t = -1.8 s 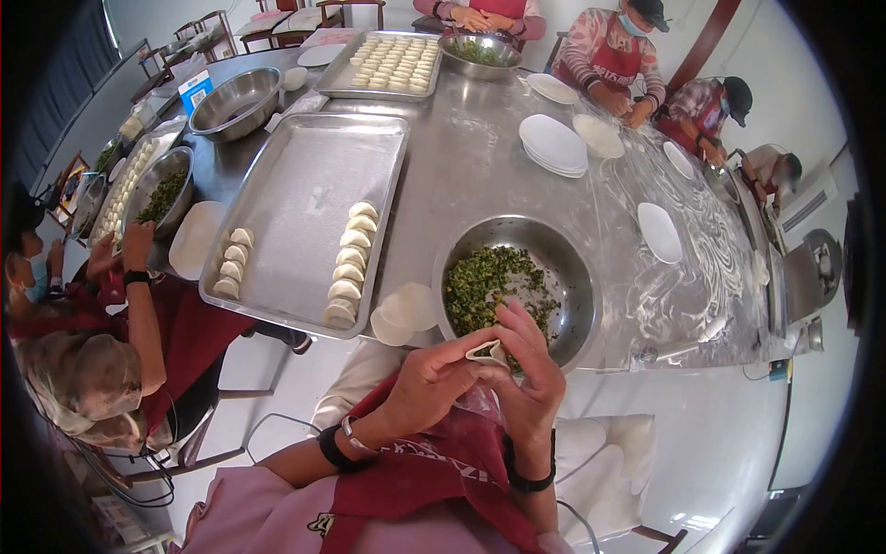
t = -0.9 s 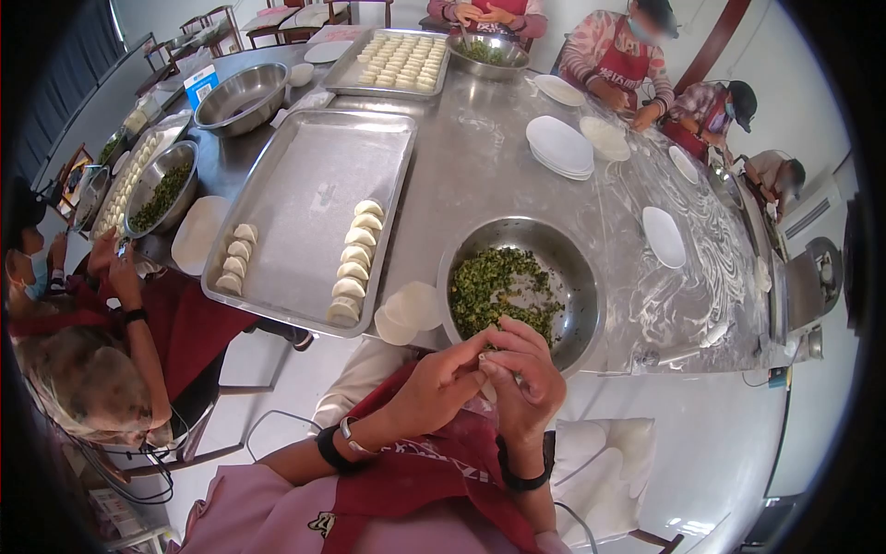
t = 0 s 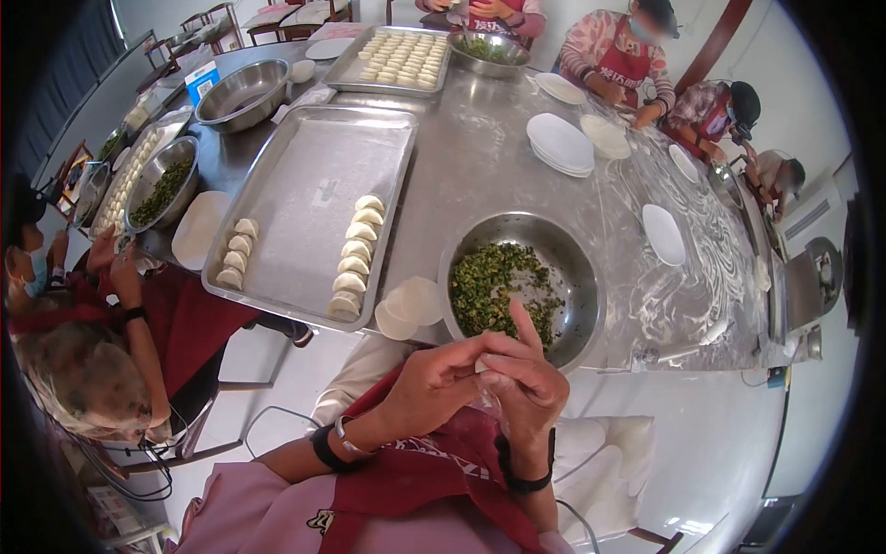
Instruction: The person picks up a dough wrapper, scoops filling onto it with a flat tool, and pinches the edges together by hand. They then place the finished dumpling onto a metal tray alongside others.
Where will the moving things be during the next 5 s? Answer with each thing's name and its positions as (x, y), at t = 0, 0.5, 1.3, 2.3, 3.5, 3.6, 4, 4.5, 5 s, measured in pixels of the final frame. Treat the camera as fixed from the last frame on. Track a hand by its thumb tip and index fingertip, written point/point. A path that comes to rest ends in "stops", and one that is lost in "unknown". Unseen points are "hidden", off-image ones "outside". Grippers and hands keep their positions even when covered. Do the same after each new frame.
crescent dumpling: (483, 367) (483, 368) (486, 358) (471, 377) (477, 383) (475, 383) (473, 379) (475, 371) (485, 365)
left hand: (489, 378)/(503, 339) (492, 371)/(500, 330) (467, 341)/(499, 326) (469, 338)/(502, 354) (461, 345)/(496, 365) (460, 344)/(497, 364) (463, 344)/(499, 363) (459, 348)/(496, 349) (464, 342)/(502, 344)
right hand: (480, 376)/(485, 361) (477, 368)/(486, 334) (492, 358)/(504, 339) (474, 383)/(475, 370) (476, 367)/(476, 361) (474, 367)/(473, 359) (470, 372)/(468, 360) (478, 374)/(477, 355) (485, 366)/(494, 339)

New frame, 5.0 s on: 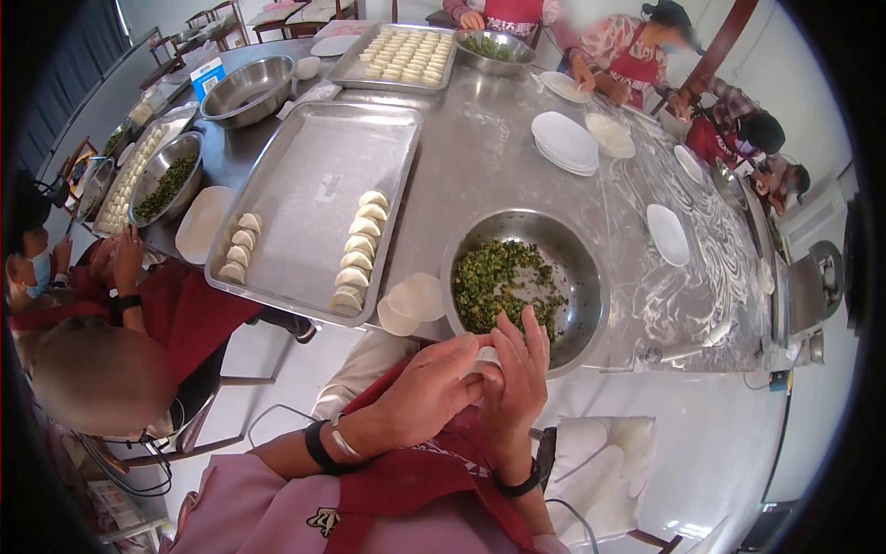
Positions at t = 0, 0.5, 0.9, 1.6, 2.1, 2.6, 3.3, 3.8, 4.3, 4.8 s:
crescent dumpling: (486, 360) (464, 327) (365, 171) (383, 183) stops
round dough wrapper: (424, 296) (424, 296) (424, 296) (424, 296) (424, 296) (425, 299) (428, 303) (427, 288) (438, 308) (446, 308)
flat metal filling spatula: hidden hidden (504, 368) (504, 368) (504, 368) (504, 368) (529, 357) (567, 319) (553, 291) (527, 289)
left hand: (465, 337)/(504, 340) (469, 332)/(486, 320) (369, 169)/(376, 159) (379, 180)/(385, 173) (385, 192)/(389, 183) (439, 306)/(439, 289) (425, 294)/(427, 286) (426, 279)/(420, 272) (440, 312)/(449, 294) (439, 303)/(452, 293)
right hand: (487, 362)/(496, 334) (504, 360)/(517, 332) (583, 380)/(581, 358) (568, 364)/(564, 348) (557, 388)/(558, 365) (507, 393)/(501, 373) (535, 362)/(535, 354) (592, 313)/(587, 314) (578, 288)/(577, 287) (549, 283)/(544, 283)

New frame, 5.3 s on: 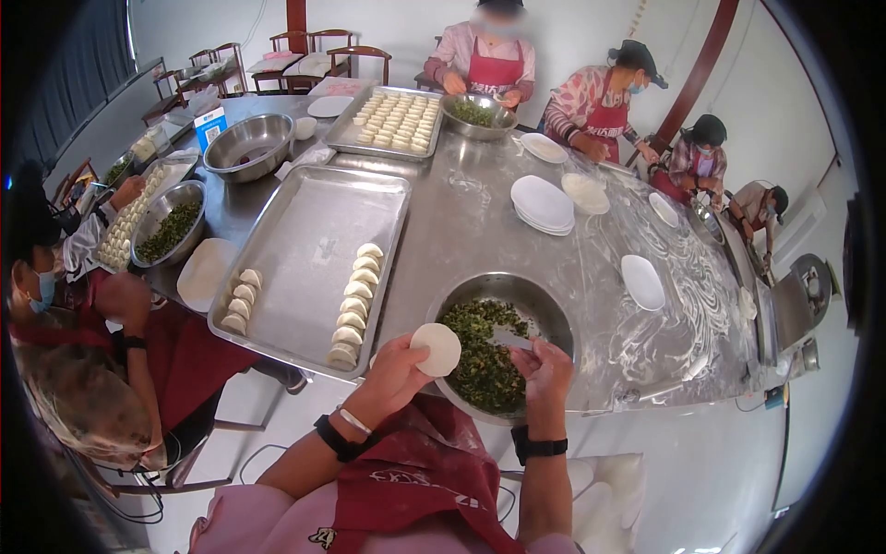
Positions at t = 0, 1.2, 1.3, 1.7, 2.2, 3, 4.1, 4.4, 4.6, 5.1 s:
round dough wrapper: (435, 349) (460, 358) (459, 358) (468, 364) (471, 364) (493, 390) (496, 373) (500, 374) (500, 379) (493, 386)
flat metal filling spatula: (515, 341) (498, 366) (499, 368) (502, 370) (464, 406) hidden hidden hidden hidden hidden
left hand: (428, 348)/(443, 335) (442, 333)/(469, 336) (446, 335)/(471, 337) (452, 339)/(479, 343) (460, 342)/(483, 344) (494, 390)/(513, 376) (489, 378)/(493, 351) (494, 386)/(500, 361) (496, 392)/(505, 367) (488, 392)/(495, 371)
right hand: (540, 342)/(533, 339) (538, 365)/(531, 360) (540, 365)/(534, 360) (541, 369)/(531, 366) (481, 427)/(489, 414) (503, 407)/(512, 398) (506, 391)/(521, 371) (504, 388)/(513, 374) (506, 389)/(515, 377) (495, 393)/(506, 381)

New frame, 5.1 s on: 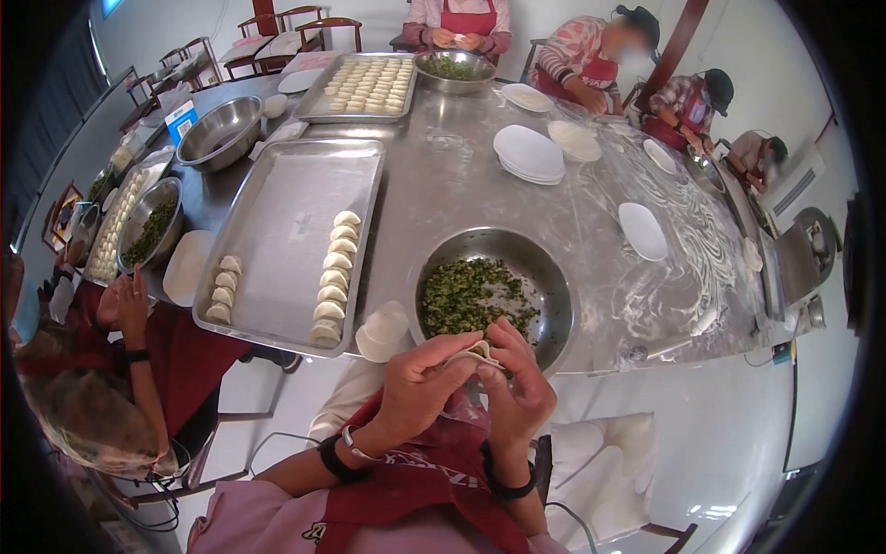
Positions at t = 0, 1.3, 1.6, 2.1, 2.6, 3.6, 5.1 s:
round dough wrapper: (476, 356) (466, 367) (467, 357) (466, 363) (462, 369) (463, 382) (447, 374)
left hand: (469, 363)/(477, 339) (467, 376)/(474, 330) (463, 373)/(472, 336) (458, 379)/(472, 340) (456, 383)/(473, 344) (458, 398)/(475, 348) (432, 363)/(463, 349)
right hand: (478, 364)/(489, 350) (476, 369)/(481, 351) (474, 364)/(481, 351) (467, 368)/(475, 348) (459, 374)/(466, 352) (446, 392)/(452, 364) (443, 374)/(444, 346)

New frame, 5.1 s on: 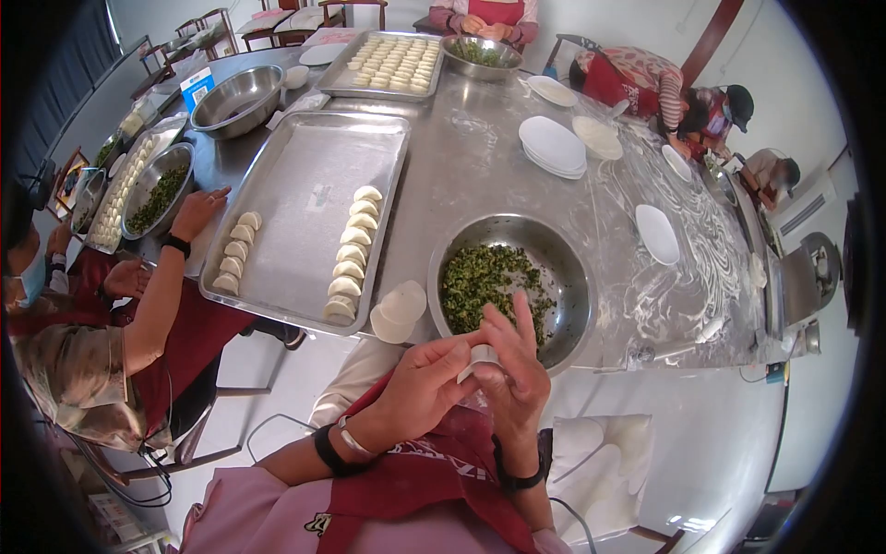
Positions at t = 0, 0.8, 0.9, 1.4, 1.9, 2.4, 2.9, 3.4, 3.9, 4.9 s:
round dough wrapper: (480, 360) (482, 365) (480, 366) (470, 378) (461, 384) (461, 372) (456, 385) (458, 368) (457, 362) (368, 168)
left hand: (463, 347)/(493, 335) (468, 351)/(497, 330) (467, 352)/(496, 331) (459, 343)/(496, 348) (456, 339)/(495, 358) (445, 342)/(485, 348) (445, 345)/(484, 366) (438, 341)/(478, 351) (450, 341)/(482, 338) (364, 171)/(373, 160)
right hand: (481, 360)/(480, 330) (491, 358)/(497, 349) (489, 361)/(497, 350) (480, 373)/(481, 362) (465, 382)/(466, 374) (467, 362)/(469, 356) (457, 369)/(455, 360) (454, 374)/(462, 343) (458, 363)/(477, 323) (545, 351)/(544, 338)

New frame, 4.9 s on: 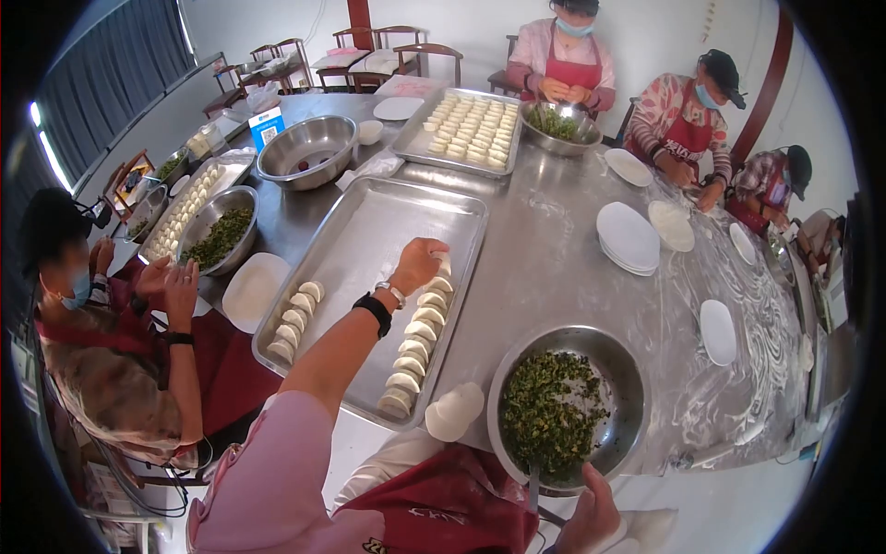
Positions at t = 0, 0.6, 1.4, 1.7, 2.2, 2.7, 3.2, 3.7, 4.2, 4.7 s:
round dough wrapper: (442, 262) (451, 279) (444, 287) stops
round dough wrapper: (461, 404) (461, 404) (461, 404) (463, 407) (467, 400) (472, 459) (479, 486) (477, 465) (499, 429) (505, 430)
flat metal filling spatula: (534, 488) (534, 488) (534, 488) (534, 488) (534, 488) (542, 478) (597, 419) (576, 412) (582, 417) (583, 417)
left hand: (436, 260)/(447, 249) (441, 272)/(452, 264) (472, 397)/(480, 395) (472, 397)/(476, 396) (465, 393)/(465, 386) (463, 461)/(475, 442) (475, 496)/(485, 473) (469, 459)/(485, 448) (490, 424)/(510, 411) (505, 430)/(522, 415)
right hand: (588, 487)/(590, 471) (580, 486)/(581, 468) (556, 523)/(561, 510) (551, 525)/(556, 516) (540, 512)/(550, 498) (546, 492)/(551, 484) (623, 427)/(621, 425) (593, 416)/(590, 411) (611, 426)/(606, 418) (614, 430)/(606, 424)

